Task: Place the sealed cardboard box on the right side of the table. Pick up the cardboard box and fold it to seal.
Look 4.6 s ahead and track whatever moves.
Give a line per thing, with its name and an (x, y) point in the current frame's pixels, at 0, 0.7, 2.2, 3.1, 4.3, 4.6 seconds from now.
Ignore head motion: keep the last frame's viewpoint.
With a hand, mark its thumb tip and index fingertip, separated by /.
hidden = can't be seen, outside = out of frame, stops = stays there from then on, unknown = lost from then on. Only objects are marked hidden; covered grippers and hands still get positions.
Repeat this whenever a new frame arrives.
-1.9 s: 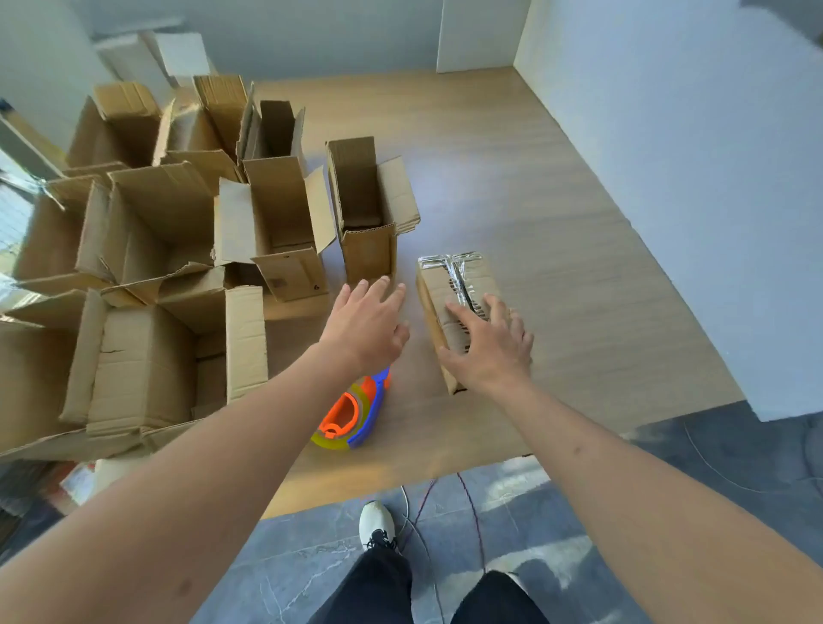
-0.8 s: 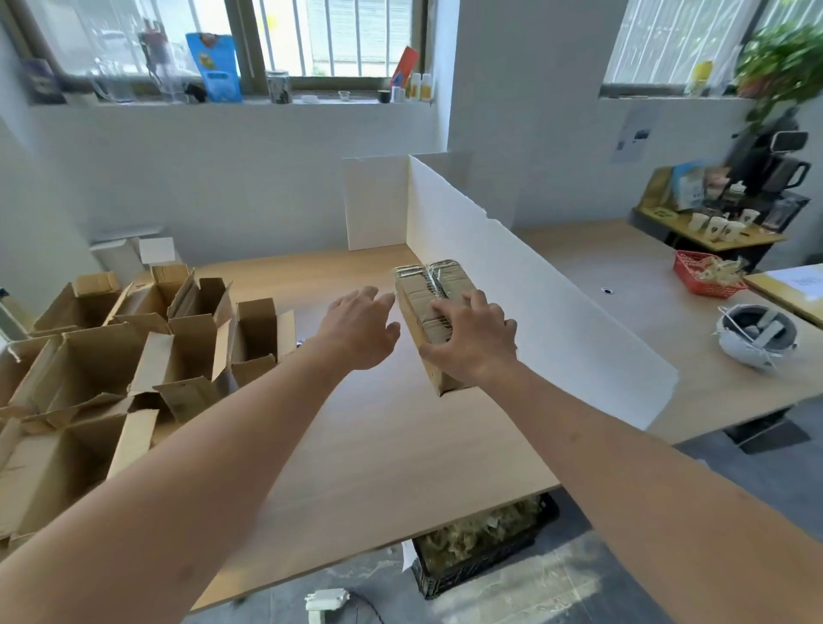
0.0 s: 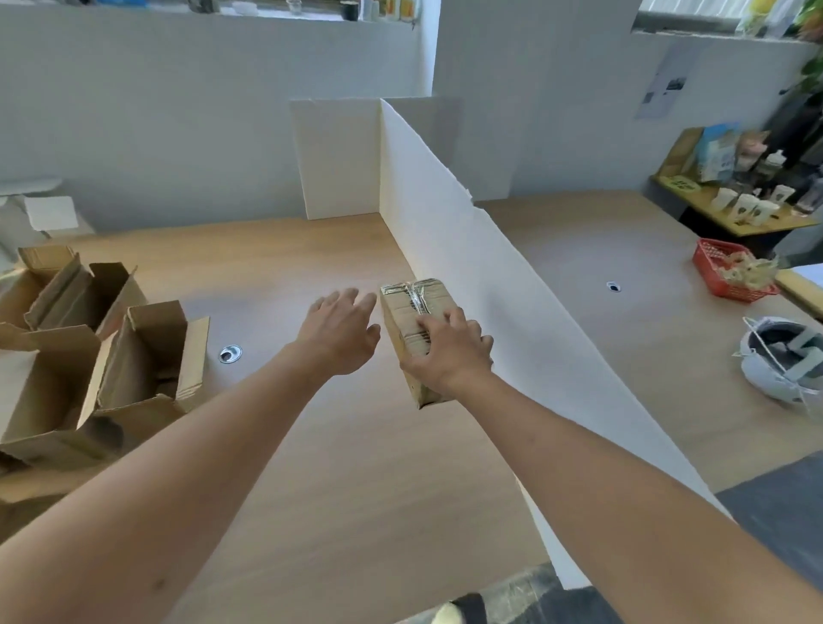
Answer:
small taped cardboard box: (422, 337) (413, 310) (417, 299) stops
left hand: (376, 324)/(367, 298) (372, 301)/(367, 290) (312, 289)/(305, 282) outside outside outside
right hand: (403, 358)/(416, 324) (399, 314)/(410, 295) (329, 279)/(338, 266) outside outside outside

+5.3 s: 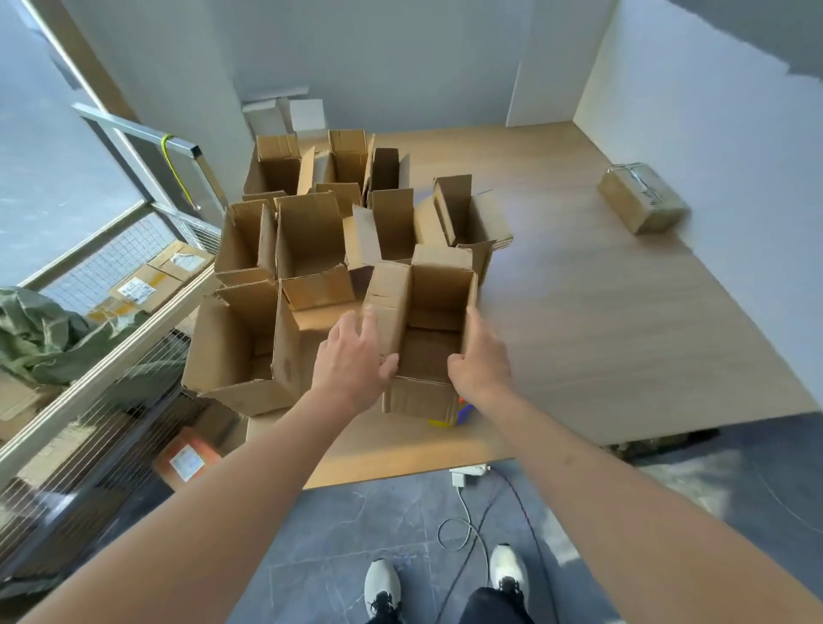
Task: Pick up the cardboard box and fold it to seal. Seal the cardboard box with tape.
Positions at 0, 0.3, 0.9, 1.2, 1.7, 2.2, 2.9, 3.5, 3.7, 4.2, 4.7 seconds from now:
brown cardboard box with flaps: (424, 335) (503, 333) (549, 371) (546, 360) (543, 356) (547, 353) (546, 351) (551, 341) (544, 347) (528, 348) (490, 360)
blue and orange tape dispenser with yellow roll: (453, 416) (453, 416) (453, 416) (453, 416) (453, 416) (453, 416) (453, 416) (453, 416) (455, 382) (444, 384) (407, 340)
left hand: (398, 354)/(369, 310) (503, 334)/(454, 355) (516, 373)/(503, 365) (509, 339)/(479, 340) (574, 411)/(537, 376) (539, 373)/(526, 341) (541, 367)/(527, 345) (557, 382)/(531, 353) (483, 382)/(476, 360) (470, 405)/(442, 360) (423, 363)/(394, 322)
right hand: (462, 355)/(475, 305) (554, 356)/(565, 308) (606, 366)/(650, 345) (594, 358)/(629, 351) (594, 362)/(593, 361) (600, 349)/(620, 328) (561, 370)/(556, 328) (556, 354)/(546, 327) (554, 353)/(545, 326) (528, 346)/(527, 325) (485, 378)/(495, 334)

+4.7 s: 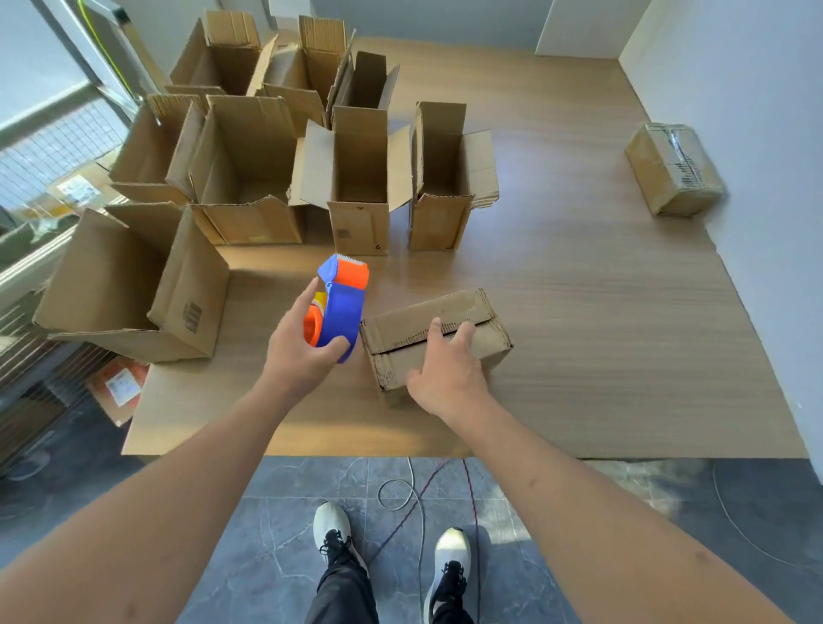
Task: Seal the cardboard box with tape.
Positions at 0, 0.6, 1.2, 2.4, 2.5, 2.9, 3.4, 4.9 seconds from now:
brown cardboard box with flaps: (435, 345) (411, 348) (393, 347) stops
blue and orange tape dispenser with yellow roll: (336, 306) (338, 306) (322, 296) (367, 303) (367, 302) (373, 306) (366, 307) (387, 311)
left hand: (342, 341)/(317, 282) (347, 349)/(366, 295) (330, 353)/(366, 300) (331, 366)/(371, 318) (332, 365)/(372, 318) (341, 366)/(377, 320) (343, 367)/(367, 318) (377, 359)/(381, 293)
right hand: (418, 369)/(443, 317) (392, 371)/(413, 324) (381, 355)/(404, 318) (413, 318)/(396, 325) (413, 311)/(395, 324) (406, 319)/(399, 321) (406, 328)/(395, 313) (493, 328)/(488, 329)

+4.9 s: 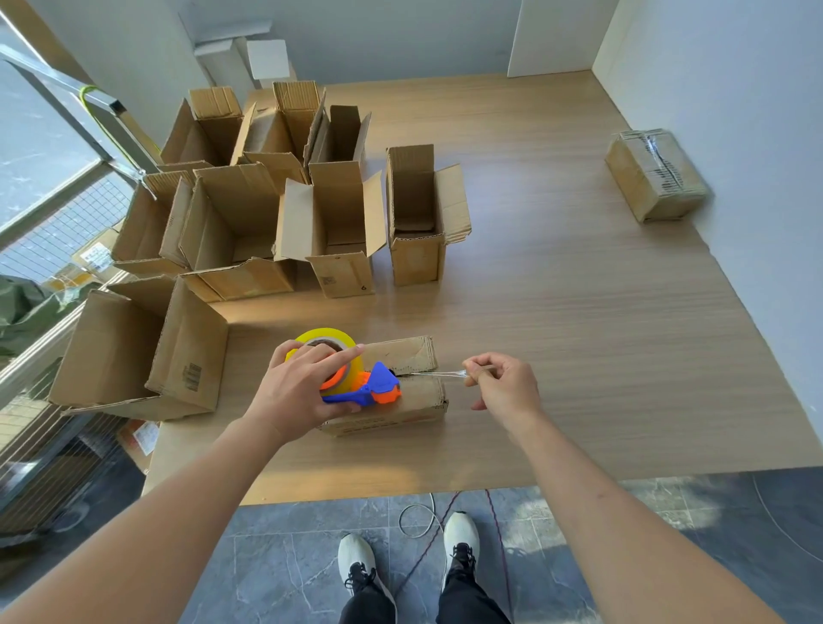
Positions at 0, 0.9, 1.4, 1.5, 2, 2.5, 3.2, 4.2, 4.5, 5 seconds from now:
brown cardboard box with flaps: (392, 385) (392, 385) (378, 382) (378, 380) (371, 383) (367, 382) (372, 384) (403, 373) stops
blue and orange tape dispenser with yellow roll: (345, 374) (349, 371) (351, 373) (354, 380) (304, 390) (234, 397) (251, 407) (275, 421) (254, 426) (283, 428)
left hand: (359, 407)/(358, 342) (359, 406)/(359, 346) (365, 405)/(361, 346) (368, 400)/(361, 353) (335, 378)/(318, 372) (255, 388)/(255, 385) (269, 386)/(255, 410) (283, 409)/(306, 382) (262, 407)/(288, 385) (297, 396)/(322, 381)
right hand: (471, 364)/(466, 367) (438, 367)/(458, 346) (427, 350)/(424, 327) (427, 349)/(425, 326) (422, 346)/(422, 329) (418, 346)/(420, 330) (415, 344)/(420, 327) (354, 374)/(371, 331) stops

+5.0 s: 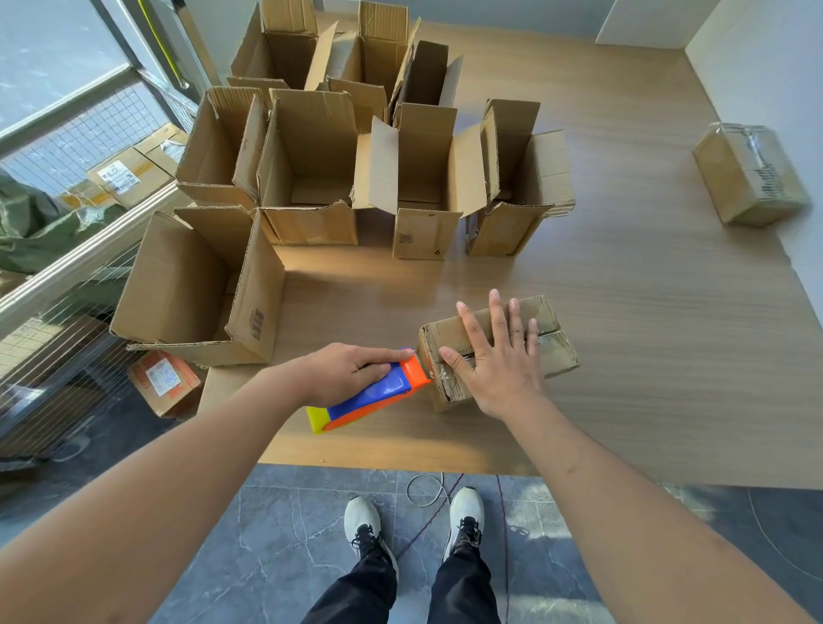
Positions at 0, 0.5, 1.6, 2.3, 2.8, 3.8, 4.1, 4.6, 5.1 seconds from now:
blue and orange tape dispenser with yellow roll: (369, 394) (339, 405) (425, 380) (495, 439) (484, 457) (414, 431) (420, 429) (408, 429) (391, 433)
left hand: (388, 361)/(413, 349) (372, 369)/(390, 362) (410, 394)/(448, 341) (476, 431)/(533, 400) (487, 447)/(535, 425) (420, 420)/(454, 401) (435, 417)/(469, 400) (417, 414)/(452, 402) (409, 414)/(443, 407)
right hand: (448, 346)/(466, 300) (449, 346)/(465, 307) (484, 412)/(461, 335) (521, 382)/(519, 387) (539, 394)/(539, 400) (558, 401)/(558, 400) (548, 405)/(538, 400) (476, 412)/(470, 367) (479, 411)/(468, 367)

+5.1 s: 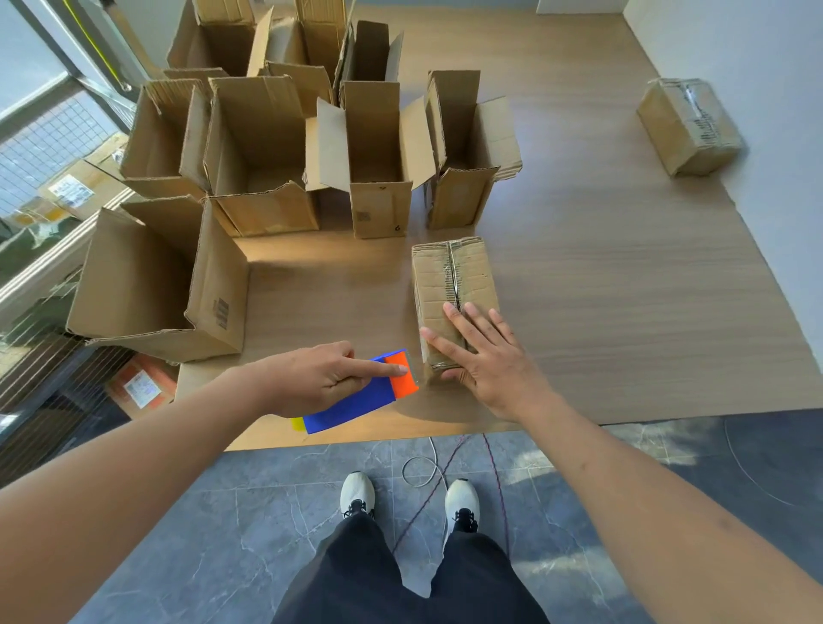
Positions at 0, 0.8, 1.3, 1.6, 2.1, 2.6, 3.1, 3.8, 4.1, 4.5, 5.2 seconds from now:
brown cardboard box with flaps: (457, 306) (457, 304) (445, 320) (447, 325) (436, 311) (445, 308) (452, 307) (452, 307) (452, 307) (452, 307) (449, 298)
blue and orange tape dispenser with yellow roll: (358, 394) (343, 368) (335, 327) (327, 323) (318, 332) (346, 354) (374, 367) (354, 372) (351, 374) (359, 378) (352, 379)
left hand: (373, 374)/(406, 364) (348, 346)/(376, 326) (327, 315)/(356, 285) (320, 315)/(346, 281) (309, 330)/(329, 278) (330, 352)/(366, 312) (360, 368)/(405, 337) (358, 354)/(398, 330) (358, 354)/(398, 331) (366, 356)/(404, 333) (351, 361)/(386, 333)
right hand: (445, 369)/(432, 328) (427, 370)/(436, 325) (483, 381)/(449, 336) (432, 367)/(414, 315) (396, 373)/(410, 321) (477, 363)/(444, 333) (411, 343)/(411, 337) (517, 353)/(520, 345) (503, 353)/(504, 345) (521, 338)/(505, 308) (421, 361)/(410, 320)

